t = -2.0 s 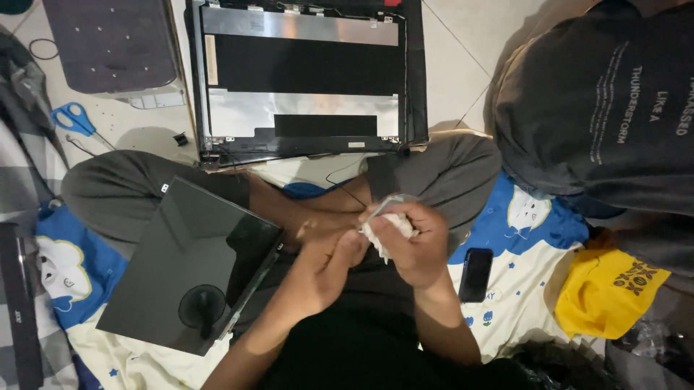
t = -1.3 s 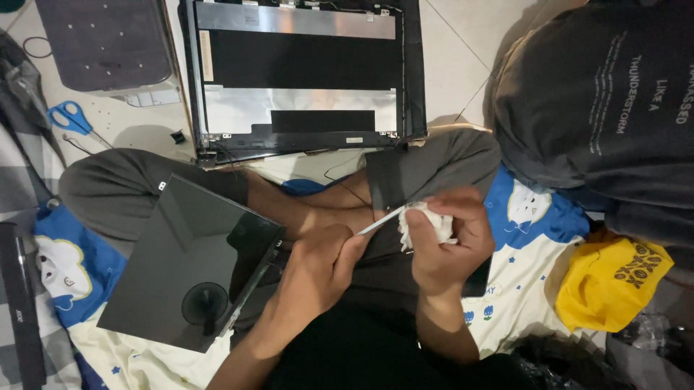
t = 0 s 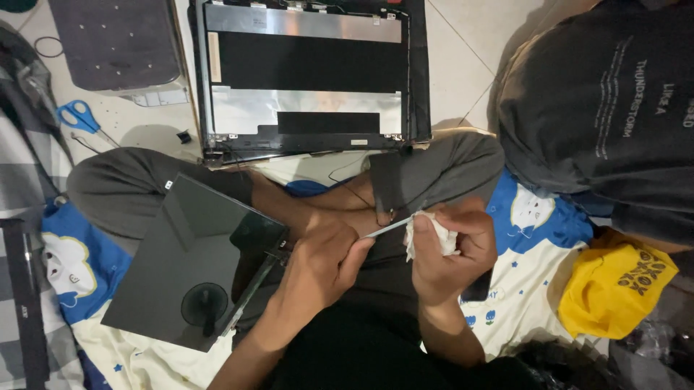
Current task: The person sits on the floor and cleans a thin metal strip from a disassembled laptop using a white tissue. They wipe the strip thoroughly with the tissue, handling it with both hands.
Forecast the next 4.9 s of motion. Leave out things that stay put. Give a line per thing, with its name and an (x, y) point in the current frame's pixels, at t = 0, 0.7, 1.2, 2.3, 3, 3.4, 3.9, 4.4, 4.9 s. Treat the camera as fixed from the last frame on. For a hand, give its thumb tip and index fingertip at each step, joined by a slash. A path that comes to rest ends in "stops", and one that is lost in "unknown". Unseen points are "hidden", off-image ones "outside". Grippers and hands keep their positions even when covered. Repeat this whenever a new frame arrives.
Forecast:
thin metal hinge strip: (385, 229) (223, 158) (214, 174) (230, 167) (250, 161) (317, 111) (398, 169) (381, 186) (385, 195)
crumpled white tissue: (432, 234) (375, 231) (354, 249) (357, 260) (360, 259) (383, 246) (430, 214) (390, 188) (396, 211)
left hand: (378, 238)/(358, 259) (223, 149)/(248, 156) (193, 169)/(205, 173) (237, 193)/(255, 203) (259, 190)/(287, 194) (325, 215)/(353, 181) (361, 242)/(383, 206) (364, 255)/(367, 259) (358, 257)/(351, 276)
right hand: (417, 213)/(440, 225) (361, 225)/(366, 222) (329, 247)/(327, 226) (326, 263)/(333, 250) (331, 260)/(339, 250) (362, 235)/(366, 230) (442, 220)/(448, 199) (384, 190)/(384, 181) (373, 201)/(378, 201)

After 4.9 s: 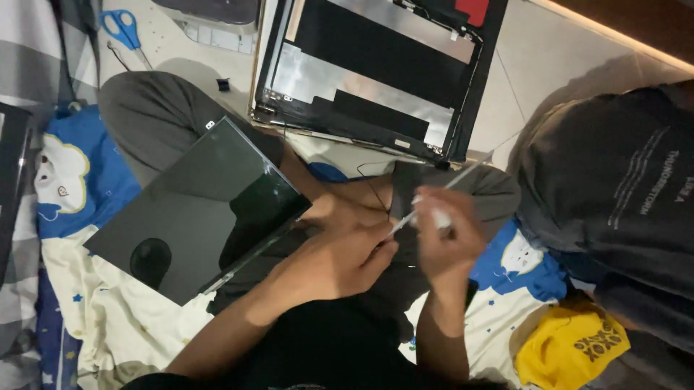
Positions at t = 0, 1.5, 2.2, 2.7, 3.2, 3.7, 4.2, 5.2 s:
thin metal hinge strip: (434, 198) (464, 209) (475, 219) (478, 221) (468, 223) (456, 225) (443, 227) (450, 204)
crumpled white tissue: (436, 217) (428, 247) (484, 227) (455, 243) (458, 245) (467, 233) (478, 221) (481, 206)
left hand: (396, 250)/(378, 266) (405, 270)/(393, 279) (404, 250)/(407, 248) (425, 242)/(402, 250) (417, 246)/(380, 266) (413, 246)/(370, 268) (404, 245)/(363, 276) (382, 209)/(353, 237)
right hand: (417, 201)/(420, 202) (407, 238)/(407, 227) (484, 198)/(475, 207) (442, 213)/(439, 226) (447, 218)/(434, 228) (441, 218)/(430, 232) (478, 197)/(462, 206) (480, 174)/(465, 186)

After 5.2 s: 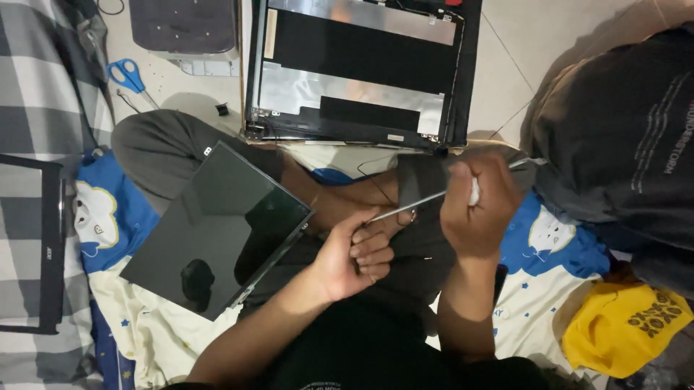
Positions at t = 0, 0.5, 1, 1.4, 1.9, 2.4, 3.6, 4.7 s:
thin metal hinge strip: (442, 194) (448, 191) (443, 205) (411, 162) (426, 152) (437, 170) (421, 187) (424, 173)
crumpled white tissue: (473, 192) (471, 185) (472, 186) (469, 208) (394, 209) (431, 191) (438, 188) (399, 212)
left hand: (378, 208)/(353, 239) (382, 208)/(375, 249) (378, 215)/(371, 266) (357, 200)/(374, 241) (380, 204)/(387, 233) (379, 214)/(382, 250) (357, 222)/(353, 259) (369, 213)/(365, 246)
right hand: (465, 160)/(454, 174) (486, 156)/(463, 161) (489, 157)/(465, 170) (509, 198)/(478, 179) (381, 219)/(384, 200) (422, 192)/(425, 184) (429, 194)/(439, 182) (380, 218)/(380, 201)

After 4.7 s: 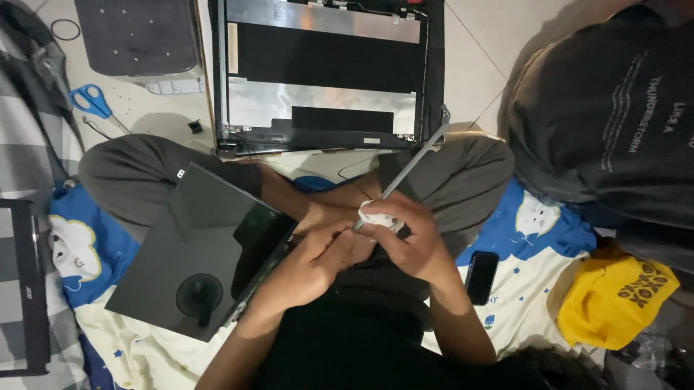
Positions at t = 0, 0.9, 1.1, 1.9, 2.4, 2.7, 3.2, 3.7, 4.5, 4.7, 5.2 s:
thin metal hinge strip: (401, 175) (401, 202) (394, 174) (280, 123) (275, 121) (246, 158) (262, 154) (308, 160) (389, 201) (381, 188) (401, 204)
crumpled white tissue: (381, 217) (465, 178) (435, 198) (355, 257) (357, 259) (360, 253) (389, 230) (376, 234) (403, 202) (383, 216) (407, 212)
left hand: (350, 221)/(349, 255) (333, 235)/(330, 274) (325, 227)/(362, 243) (303, 224)/(336, 190) (303, 228)/(336, 191) (323, 220)/(316, 183) (309, 223)/(332, 217) (346, 242)/(352, 266) (361, 257)/(349, 283) (357, 249)/(342, 274) (367, 264)/(346, 289)
right hand: (362, 225)/(361, 208) (463, 176)/(475, 161) (433, 189)/(440, 184) (327, 262)/(323, 255) (324, 268)/(325, 259) (325, 265)/(330, 254) (368, 232)/(368, 217) (363, 250)/(370, 223) (389, 202)/(399, 187) (365, 220)/(375, 206) (395, 205)/(399, 197)

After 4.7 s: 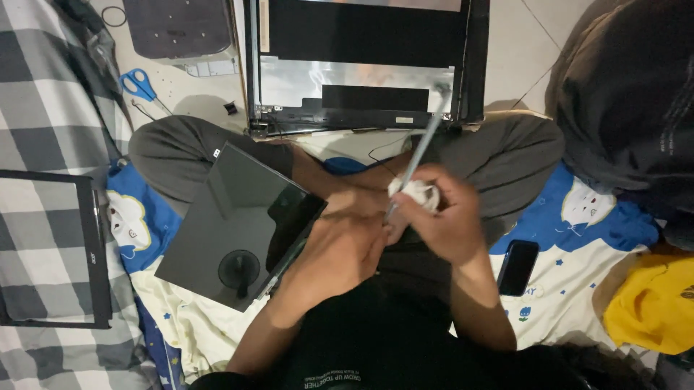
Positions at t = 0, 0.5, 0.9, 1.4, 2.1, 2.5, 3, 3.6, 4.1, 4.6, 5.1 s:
thin metal hinge strip: (413, 165) (434, 182) (436, 194) (409, 209) (331, 225) (325, 226) (374, 180) (400, 186) (417, 195) (419, 199) (392, 147)
crumpled white tissue: (414, 195) (439, 191) (453, 185) (468, 174) (422, 200) (427, 209) (469, 190) (499, 196) (515, 196) (515, 195) (479, 199)
left hand: (386, 227)/(370, 252) (396, 242)/(373, 266) (391, 251)/(377, 276) (355, 262)/(341, 284) (351, 195)/(333, 233) (350, 201)/(341, 245) (261, 188)/(295, 215) (251, 181)/(284, 189) (263, 195)/(290, 216) (251, 200)/(290, 225) (204, 167)/(257, 195)
right hand: (395, 199)/(406, 184) (427, 183)/(431, 175) (448, 171)/(454, 163) (465, 159)/(474, 156) (411, 188)/(426, 187) (407, 206)/(418, 202) (473, 176)/(474, 174) (498, 185)/(499, 179) (529, 188)/(530, 177) (526, 187)/(523, 176) (478, 189)/(473, 176)

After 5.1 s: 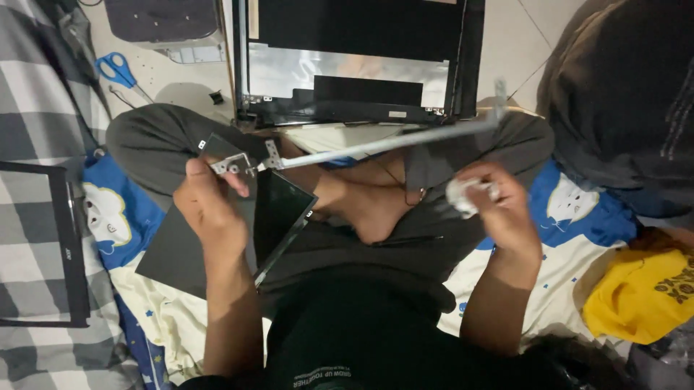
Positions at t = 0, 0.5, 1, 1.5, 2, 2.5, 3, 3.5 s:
thin metal hinge strip: (385, 144) (376, 53) (502, 165) (439, 254) (505, 192) (521, 158) (522, 47) (483, 39)
crumpled white tissue: (468, 196) (403, 218) (377, 140) (377, 140) (377, 140) (377, 140) (377, 140) hidden
left hand: (189, 161)/(245, 191) (334, 187)/(348, 199) (365, 201)/(370, 216) (368, 189)/(377, 218) (402, 176)/(407, 207) (430, 176)/(432, 199) (428, 135)/(436, 156) (423, 128)/(436, 144)
right hand: (469, 187)/(464, 174) (403, 204)/(398, 180) (397, 190)/(403, 184) (387, 193)/(386, 205) (419, 177)/(416, 184) (446, 167)/(444, 164) (472, 98)/(477, 84) (453, 83)/(453, 71)

